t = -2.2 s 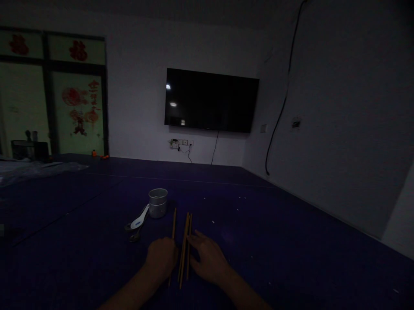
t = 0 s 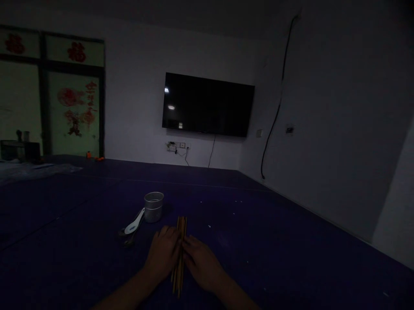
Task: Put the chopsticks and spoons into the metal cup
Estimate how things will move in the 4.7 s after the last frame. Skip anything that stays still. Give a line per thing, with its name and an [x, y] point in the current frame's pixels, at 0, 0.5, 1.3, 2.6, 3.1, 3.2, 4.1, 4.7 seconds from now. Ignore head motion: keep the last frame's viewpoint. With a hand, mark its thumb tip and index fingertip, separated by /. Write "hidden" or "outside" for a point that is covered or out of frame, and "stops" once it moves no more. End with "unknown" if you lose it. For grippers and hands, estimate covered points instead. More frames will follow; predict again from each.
left hand: [178, 242]/[182, 239] [175, 245]/[185, 243] [177, 250]/[186, 239] [177, 251]/[184, 239] [176, 248]/[183, 237] stops

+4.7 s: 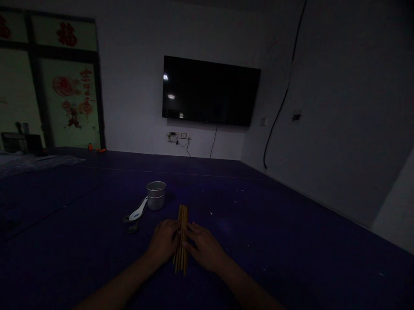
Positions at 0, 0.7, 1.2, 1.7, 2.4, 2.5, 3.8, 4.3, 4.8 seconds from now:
right hand: [184, 246]/[179, 233] [184, 243]/[181, 238] [183, 238]/[180, 241] [182, 235]/[181, 243] [184, 235]/[178, 232] [184, 235]/[177, 233] [184, 236]/[177, 233] [183, 240]/[176, 231] [181, 247]/[180, 228]

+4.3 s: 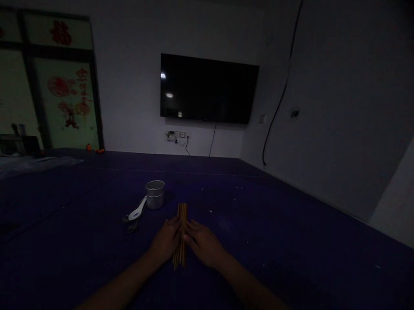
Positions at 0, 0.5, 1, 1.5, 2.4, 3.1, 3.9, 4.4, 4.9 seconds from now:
right hand: [183, 239]/[176, 229] [181, 245]/[180, 227] [183, 241]/[177, 230] [185, 239]/[182, 229] [185, 239]/[179, 234] [186, 238]/[182, 234] [189, 229]/[188, 230] [187, 230]/[184, 230] [192, 228]/[185, 225]

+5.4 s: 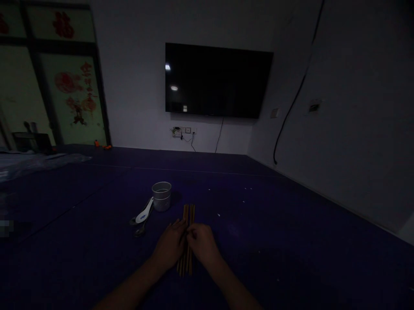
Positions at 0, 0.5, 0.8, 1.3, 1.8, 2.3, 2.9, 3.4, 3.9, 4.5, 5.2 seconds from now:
left hand: [183, 237]/[191, 224] [183, 237]/[189, 223] [182, 236]/[188, 222] [183, 235]/[189, 222] [183, 233]/[188, 222] [180, 231]/[185, 220] [179, 233]/[177, 237] [178, 231]/[178, 236] [190, 229]/[192, 239] [188, 235]/[191, 223] [187, 236]/[191, 224]
right hand: [191, 235]/[183, 236] [190, 236]/[184, 242] [188, 235]/[184, 241] [192, 236]/[185, 232] [192, 237]/[184, 226] [191, 237]/[186, 225] [194, 234]/[190, 224] [195, 232]/[188, 226] [186, 228]/[183, 228] [193, 233]/[186, 234] [194, 234]/[190, 237]

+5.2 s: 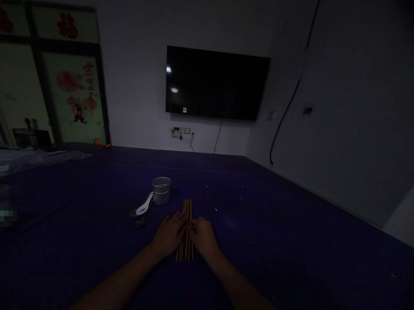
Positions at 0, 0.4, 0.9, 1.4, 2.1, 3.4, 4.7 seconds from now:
left hand: [185, 228]/[189, 218] [185, 228]/[189, 218] [184, 228]/[189, 218] [185, 228]/[189, 219] [185, 228]/[189, 217] [185, 228]/[189, 218] [186, 237]/[191, 236]
right hand: [191, 227]/[187, 230] [191, 228]/[188, 229] [190, 229]/[187, 228] [191, 228]/[186, 230] [192, 227]/[184, 223] [192, 226]/[183, 224] [193, 227]/[187, 229]

